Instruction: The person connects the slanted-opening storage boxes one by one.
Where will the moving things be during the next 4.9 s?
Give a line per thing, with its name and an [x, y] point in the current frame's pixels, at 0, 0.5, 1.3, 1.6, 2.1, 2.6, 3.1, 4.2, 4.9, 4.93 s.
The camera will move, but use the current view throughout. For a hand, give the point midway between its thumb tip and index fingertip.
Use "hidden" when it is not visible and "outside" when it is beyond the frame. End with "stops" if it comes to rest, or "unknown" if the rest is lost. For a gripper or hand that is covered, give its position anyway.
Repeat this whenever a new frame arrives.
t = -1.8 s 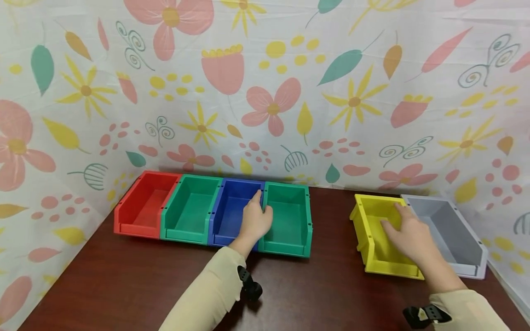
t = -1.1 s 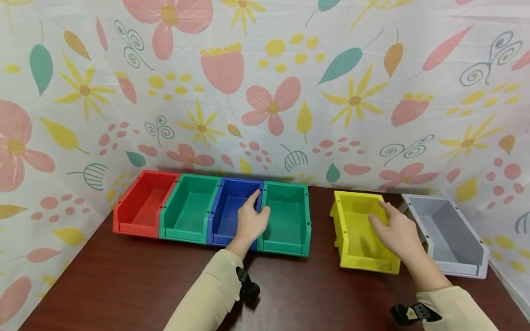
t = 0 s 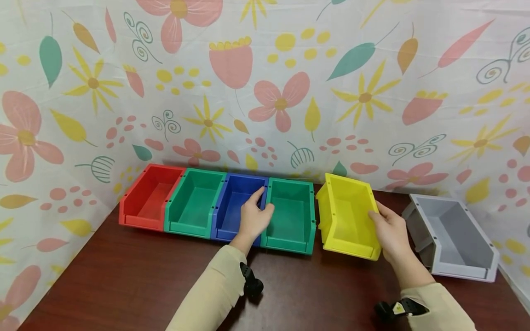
yellow storage box: [349, 217] [347, 213] [346, 213] [346, 214] [339, 215] [350, 210] [349, 210] [347, 213] stops
right hand: [383, 203] [380, 198] [374, 195] [376, 192] [344, 191] [326, 197] [324, 197] [324, 204] stops

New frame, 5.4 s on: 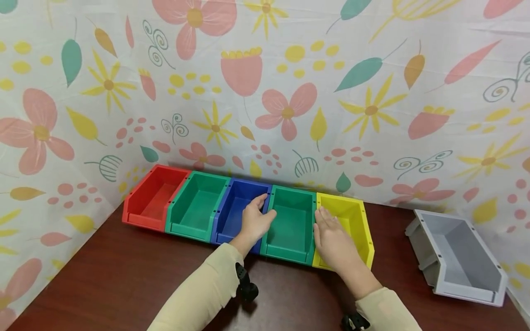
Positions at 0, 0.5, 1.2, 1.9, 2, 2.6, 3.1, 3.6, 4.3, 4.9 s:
yellow storage box: [346, 228] [335, 231] [317, 230] [309, 229] stops
gray storage box: [458, 257] [458, 257] [458, 257] [453, 254] [453, 255] [450, 257] [408, 239] [385, 230] [372, 227] [370, 227]
connected row of red, green and blue storage boxes: [222, 213] [222, 213] [198, 212] [192, 208] stops
left hand: [279, 202] [277, 200] [256, 198] [277, 198] [287, 201] [297, 208] stops
right hand: [323, 219] [342, 219] [413, 222] [476, 232] [483, 235] [496, 252] [447, 239] [420, 227] [406, 221] [405, 220]

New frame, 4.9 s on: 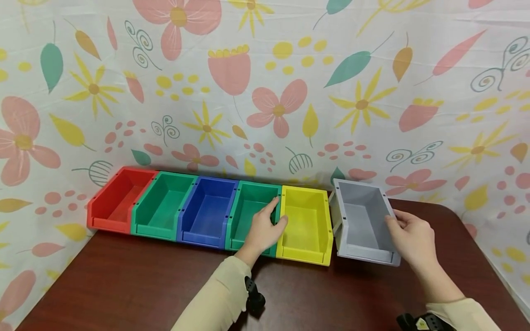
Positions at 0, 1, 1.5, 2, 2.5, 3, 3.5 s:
right hand: [399, 212] [388, 203] [349, 202] [344, 205] [342, 210] [341, 213] [337, 215]

